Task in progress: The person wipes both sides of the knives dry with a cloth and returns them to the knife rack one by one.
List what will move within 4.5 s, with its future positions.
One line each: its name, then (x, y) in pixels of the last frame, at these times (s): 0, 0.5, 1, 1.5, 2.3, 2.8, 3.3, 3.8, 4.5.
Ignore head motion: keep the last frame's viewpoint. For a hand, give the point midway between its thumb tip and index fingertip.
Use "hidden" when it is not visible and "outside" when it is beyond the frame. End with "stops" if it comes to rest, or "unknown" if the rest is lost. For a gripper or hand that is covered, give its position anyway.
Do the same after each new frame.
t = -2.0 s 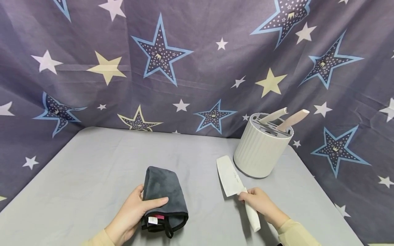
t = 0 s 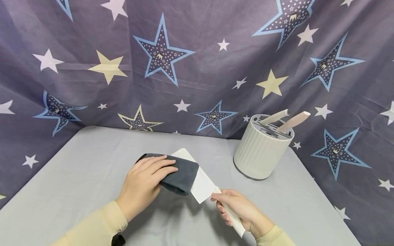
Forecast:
dark gray folded cloth: (172, 174) (180, 173) (187, 177) (187, 178) (183, 172) (176, 165) (167, 158) (161, 159) (167, 166)
white cleaver knife: (205, 188) (203, 191) (209, 194) (208, 195) (200, 198) (197, 197) (197, 196) stops
left hand: (164, 170) (176, 170) (182, 176) (181, 179) (173, 174) (167, 167) (158, 160) (154, 161) (162, 171)
right hand: (206, 198) (199, 197) (200, 201) (198, 201) (195, 205) (199, 209) (201, 210) (201, 208) (201, 207)

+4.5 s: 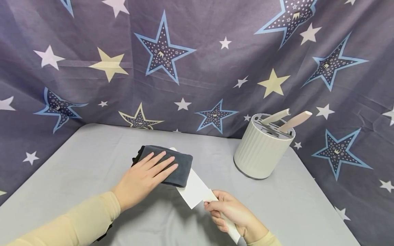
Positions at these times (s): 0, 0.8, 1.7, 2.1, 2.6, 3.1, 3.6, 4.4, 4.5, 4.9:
dark gray folded cloth: (167, 164) (183, 178) (187, 178) (181, 168) (173, 160) (167, 156) (168, 157) (175, 164) (175, 164) (180, 169)
white cleaver knife: (198, 192) (208, 192) (210, 192) (203, 190) (198, 188) (196, 186) (196, 183) (201, 179) (201, 178) (206, 176)
left hand: (163, 169) (180, 183) (184, 182) (178, 172) (170, 162) (162, 158) (166, 160) (175, 169) (176, 169) (181, 176)
right hand: (201, 206) (201, 202) (199, 200) (200, 201) (200, 202) (200, 200) (200, 196) (198, 187) (197, 186) (197, 184)

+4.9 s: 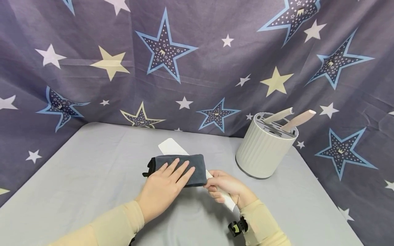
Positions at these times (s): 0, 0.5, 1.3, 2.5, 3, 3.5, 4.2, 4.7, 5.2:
dark gray folded cloth: (181, 169) (182, 170) (168, 159) (166, 155) (176, 162) (185, 171) (174, 155) (166, 150) (168, 146)
white cleaver knife: (208, 176) (208, 176) (196, 180) (197, 176) (202, 175) (210, 172) (200, 162) (198, 162) (196, 163)
left hand: (183, 175) (182, 176) (168, 163) (166, 159) (178, 169) (183, 177) (165, 155) (156, 146) (164, 143)

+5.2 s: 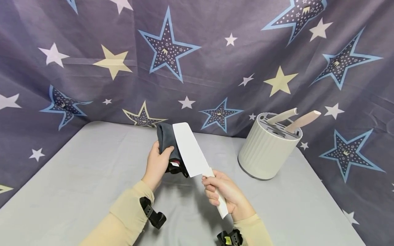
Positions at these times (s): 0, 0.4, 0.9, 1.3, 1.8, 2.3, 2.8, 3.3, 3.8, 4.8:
dark gray folded cloth: (170, 146) (171, 149) (171, 151) (175, 154) (180, 160) (180, 163) (180, 157) (172, 151) (166, 146) (174, 155)
white cleaver knife: (198, 163) (197, 165) (193, 167) (196, 165) (198, 164) (198, 164) (199, 163) (195, 166) (191, 169) (195, 165)
left hand: (165, 142) (169, 146) (168, 145) (172, 148) (175, 153) (176, 156) (175, 152) (169, 147) (163, 143) (171, 151)

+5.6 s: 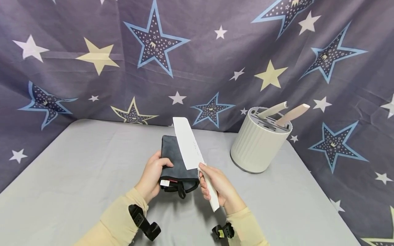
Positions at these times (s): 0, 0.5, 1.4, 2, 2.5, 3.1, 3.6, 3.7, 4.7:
dark gray folded cloth: (177, 163) (171, 156) (161, 143) (166, 145) (180, 151) (194, 157) (198, 162) (197, 163) (211, 186)
white cleaver knife: (193, 159) (191, 159) (188, 160) (195, 155) (199, 154) (189, 135) (188, 144) (189, 144) (206, 152)
left hand: (169, 157) (166, 152) (157, 141) (157, 140) (172, 145) (188, 151) (191, 158) (192, 159) (203, 187)
right hand: (195, 170) (194, 171) (192, 168) (196, 163) (199, 162) (196, 164) (195, 166) (196, 166) (210, 159)

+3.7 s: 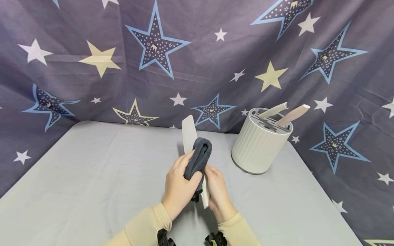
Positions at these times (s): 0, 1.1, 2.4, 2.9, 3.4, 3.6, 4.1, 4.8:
dark gray folded cloth: (198, 163) (212, 187) (207, 175) (206, 169) (218, 180) (221, 186) (223, 198) (211, 184)
white cleaver knife: (190, 145) (207, 153) hidden (197, 152) (203, 153) (204, 152) (206, 151) (207, 151)
left hand: (193, 159) (203, 188) (200, 174) (199, 170) (207, 184) (210, 190) (211, 202) (201, 182)
right hand: (197, 167) (211, 159) unknown

